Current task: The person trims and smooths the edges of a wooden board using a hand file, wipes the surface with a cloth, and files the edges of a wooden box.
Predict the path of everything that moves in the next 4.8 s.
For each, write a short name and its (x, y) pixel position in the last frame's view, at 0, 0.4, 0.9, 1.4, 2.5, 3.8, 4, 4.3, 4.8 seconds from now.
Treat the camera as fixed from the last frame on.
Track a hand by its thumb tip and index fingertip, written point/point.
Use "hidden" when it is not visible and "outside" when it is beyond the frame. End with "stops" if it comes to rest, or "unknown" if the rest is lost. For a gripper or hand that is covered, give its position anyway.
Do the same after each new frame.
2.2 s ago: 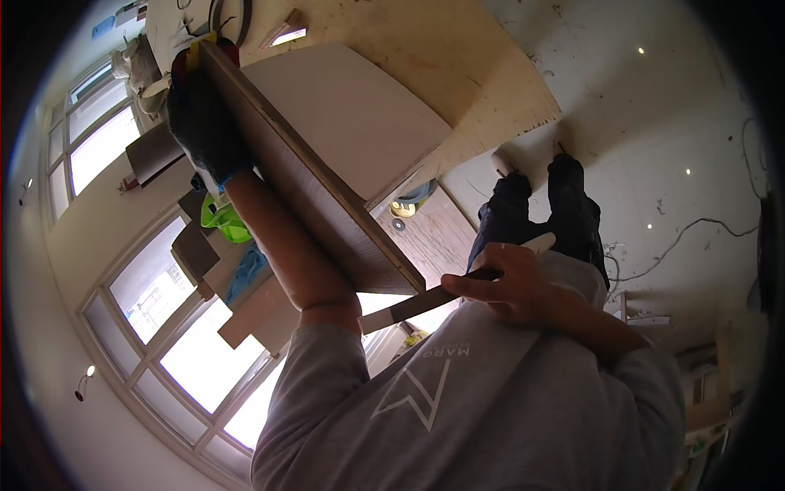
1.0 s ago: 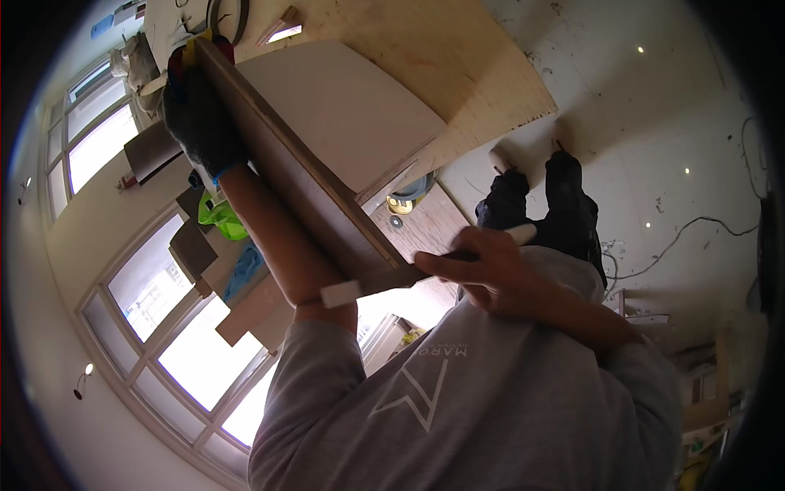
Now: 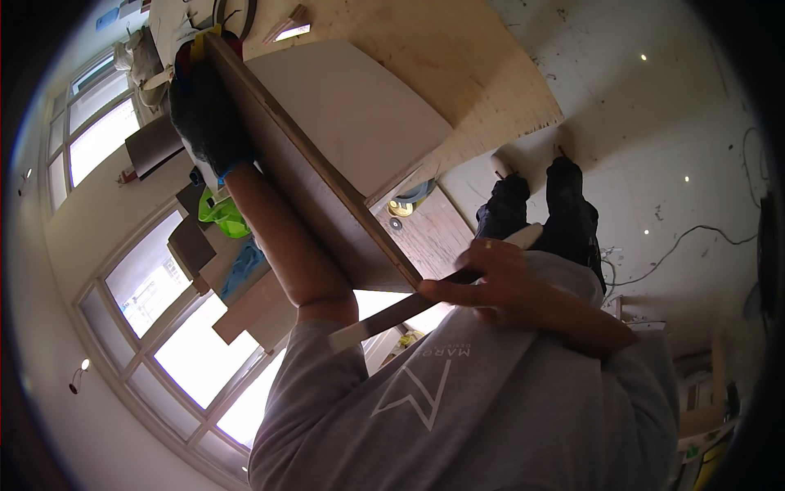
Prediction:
wood-grain board with one white face: (309, 190) (310, 191) (304, 189) (301, 183) (294, 183) (297, 188) (281, 175) (288, 183) (289, 163)
flat metal hand file: (435, 292) (461, 284) (422, 250) (401, 221) (411, 216) (327, 147) (413, 191) (332, 132) (389, 103)
right hand: (450, 293)/(411, 293) (469, 284)/(438, 281) (443, 258)/(412, 241) (420, 235)/(387, 215) (427, 218)/(391, 198) (373, 175)/(315, 131) (426, 208)/(385, 172) (370, 157)/(319, 114) (361, 141)/(354, 96)

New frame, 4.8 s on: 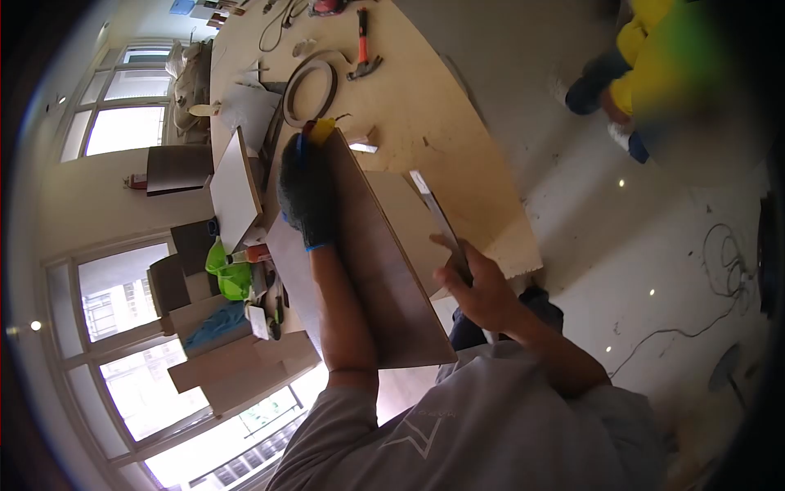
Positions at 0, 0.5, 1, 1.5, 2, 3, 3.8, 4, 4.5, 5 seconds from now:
wood-grain board with one white face: (362, 264) (324, 286) (128, 351) (298, 311) (353, 306) (366, 293) (370, 283) (369, 285) (364, 285) (356, 280)
flat metal hand file: (456, 252) (422, 288) (130, 303) (371, 201) (487, 244) (520, 354) (486, 310) (470, 306) (437, 255) (423, 247)
blue, yellow and red cloth: (315, 131) (280, 186) (87, 360) (288, 400) (379, 364) (300, 160) (301, 160) (301, 161) (302, 165) (298, 172)
left hand: (315, 145)/(308, 129) (291, 196)/(294, 184) (112, 349)/(87, 328) (319, 408)/(309, 409) (403, 373)/(393, 370) (311, 172)/(299, 168) (305, 165)/(303, 172) stops
right hand: (437, 270)/(434, 239) (394, 317)/(409, 299) (189, 349)/(174, 321) (349, 203)/(329, 197) (456, 247)/(451, 240) (516, 358)/(510, 336) (483, 320)/(475, 292) (476, 316)/(462, 292) (442, 265)/(422, 240) (428, 253)/(407, 229)

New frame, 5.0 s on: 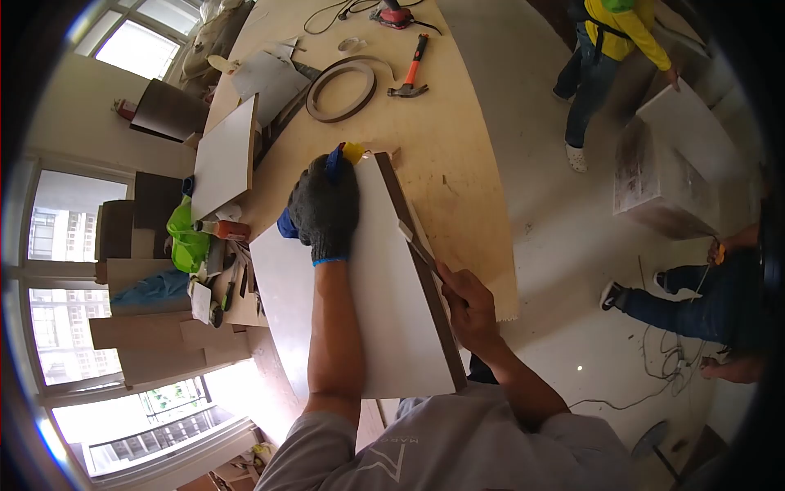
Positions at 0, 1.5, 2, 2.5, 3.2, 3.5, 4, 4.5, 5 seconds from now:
wood-grain board with one white face: (365, 288) (371, 293) (369, 296) (369, 297) (369, 304) (369, 303) (371, 303) (369, 301) (372, 296)
flat metal hand file: (442, 274) (455, 307) (460, 352) (466, 368) (471, 389) (490, 386) (475, 369) (477, 381) (482, 384)
blue, yellow and red cloth: (336, 161) (337, 158) (339, 152) (341, 151) (289, 229) (288, 227) stops
right hand: (442, 280)/(435, 253) (457, 321)/(451, 295) (467, 367)/(463, 345) (471, 379)/(468, 357) (474, 398)/(470, 380) (481, 402)/(483, 379) (473, 389)/(473, 364) (474, 386)/(472, 363) (478, 394)/(482, 365)

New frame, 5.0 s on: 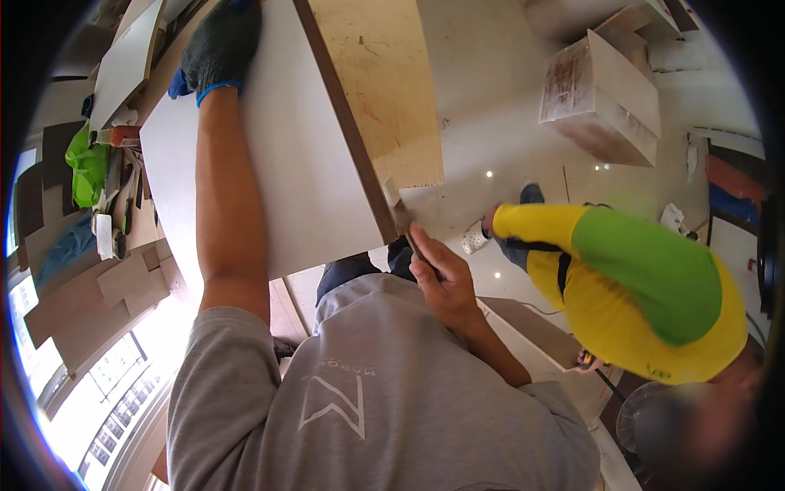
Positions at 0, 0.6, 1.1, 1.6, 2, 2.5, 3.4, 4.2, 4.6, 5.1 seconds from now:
wood-grain board with one white face: (272, 153) (267, 156) (270, 160) (259, 159) (259, 155) (251, 153) hidden (242, 152) (243, 156) (260, 145)
flat metal hand file: (417, 248) (407, 239) (425, 238) (421, 229) (434, 209) (384, 262) (377, 235) (343, 247) (379, 237) (429, 281)
blue, yellow and red cloth: (180, 82) (180, 84) (180, 83) outside outside outside hidden outside outside outside
right hand: (413, 262)/(414, 222) (403, 250)/(400, 215) (419, 239)/(417, 200) (387, 242)/(396, 198) (424, 213)/(414, 184) (369, 268)/(377, 258) (370, 240)/(361, 231) (333, 251)/(334, 248) (365, 242)/(358, 241) (423, 280)/(433, 239)

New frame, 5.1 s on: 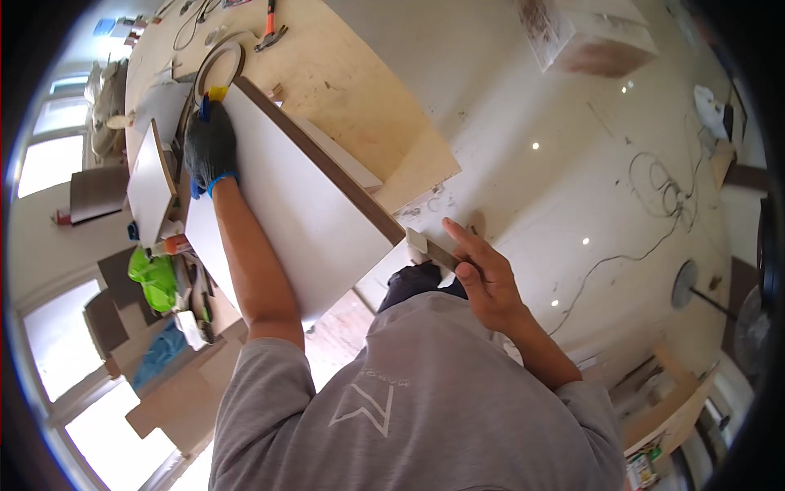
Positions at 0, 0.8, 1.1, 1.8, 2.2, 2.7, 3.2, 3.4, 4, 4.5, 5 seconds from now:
wood-grain board with one white face: (285, 209) (320, 206) (325, 208) (320, 218) (307, 239) (292, 232) (298, 213) (292, 210) (137, 153) (260, 194) (260, 194)
flat metal hand file: (456, 265) (432, 252) (426, 238) (401, 207) (398, 224) (424, 241) (366, 187) (337, 191) (168, 73) (353, 70) (431, 155)
blue, yellow and red cloth: (210, 101) (195, 187) (195, 187) (194, 186) (195, 186) (211, 103) (215, 105) (186, 116) (40, 355) (243, 306) (262, 250)
left hand: (216, 100)/(212, 114) (207, 106)/(207, 120) (206, 109)/(207, 122) (207, 104)/(209, 118) (208, 104)/(202, 113) (216, 102)/(209, 118) (222, 108)/(220, 107) (203, 126)/(207, 103) unknown
right hand: (450, 266)/(444, 224) (430, 263)/(420, 227) (425, 244)/(412, 210) (415, 222)/(385, 196) (420, 238)/(385, 222) (424, 248)/(395, 234) (334, 221)/(349, 194) (303, 227)/(325, 209) (162, 84)/(140, 69) (321, 89)/(310, 77) (407, 166)/(405, 150)

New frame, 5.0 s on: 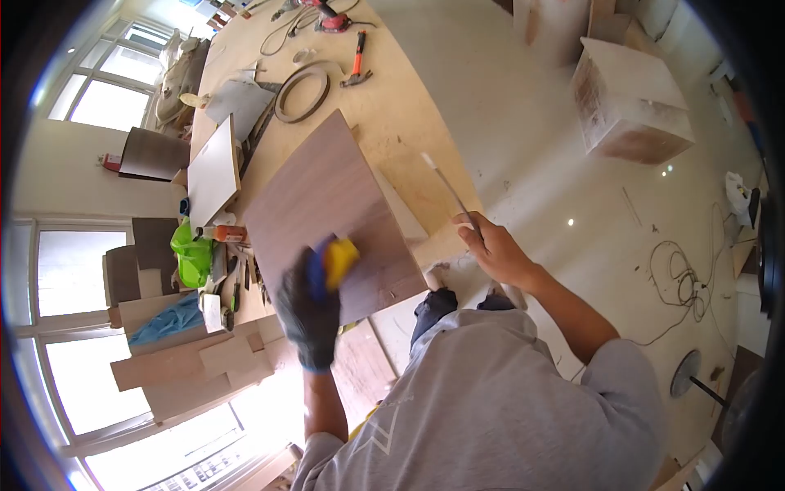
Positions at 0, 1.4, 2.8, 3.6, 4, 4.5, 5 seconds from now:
wood-grain board with one white face: (329, 215) (313, 255) (327, 261) (323, 259) (335, 260) (333, 277) (368, 252)
flat metal hand file: (472, 225) (435, 301) (378, 191) (364, 162) (378, 184) (366, 151) (401, 122)
blue, yellow and red cloth: (329, 264) (320, 110) (320, 118) (320, 122) (317, 121) (308, 131) (338, 105)
left hand: (328, 275)/(312, 246) (318, 113)/(311, 121) (321, 123)/(311, 132) (319, 126)/(312, 132) (318, 124)/(309, 135) (308, 133)/(298, 138) (346, 105)/(333, 116)
right hand: (453, 230)/(453, 216) (441, 311)/(430, 290) (403, 225)/(383, 197) (382, 188)/(368, 160) (388, 199)/(375, 169) (358, 151)/(353, 152) (398, 127)/(396, 130)

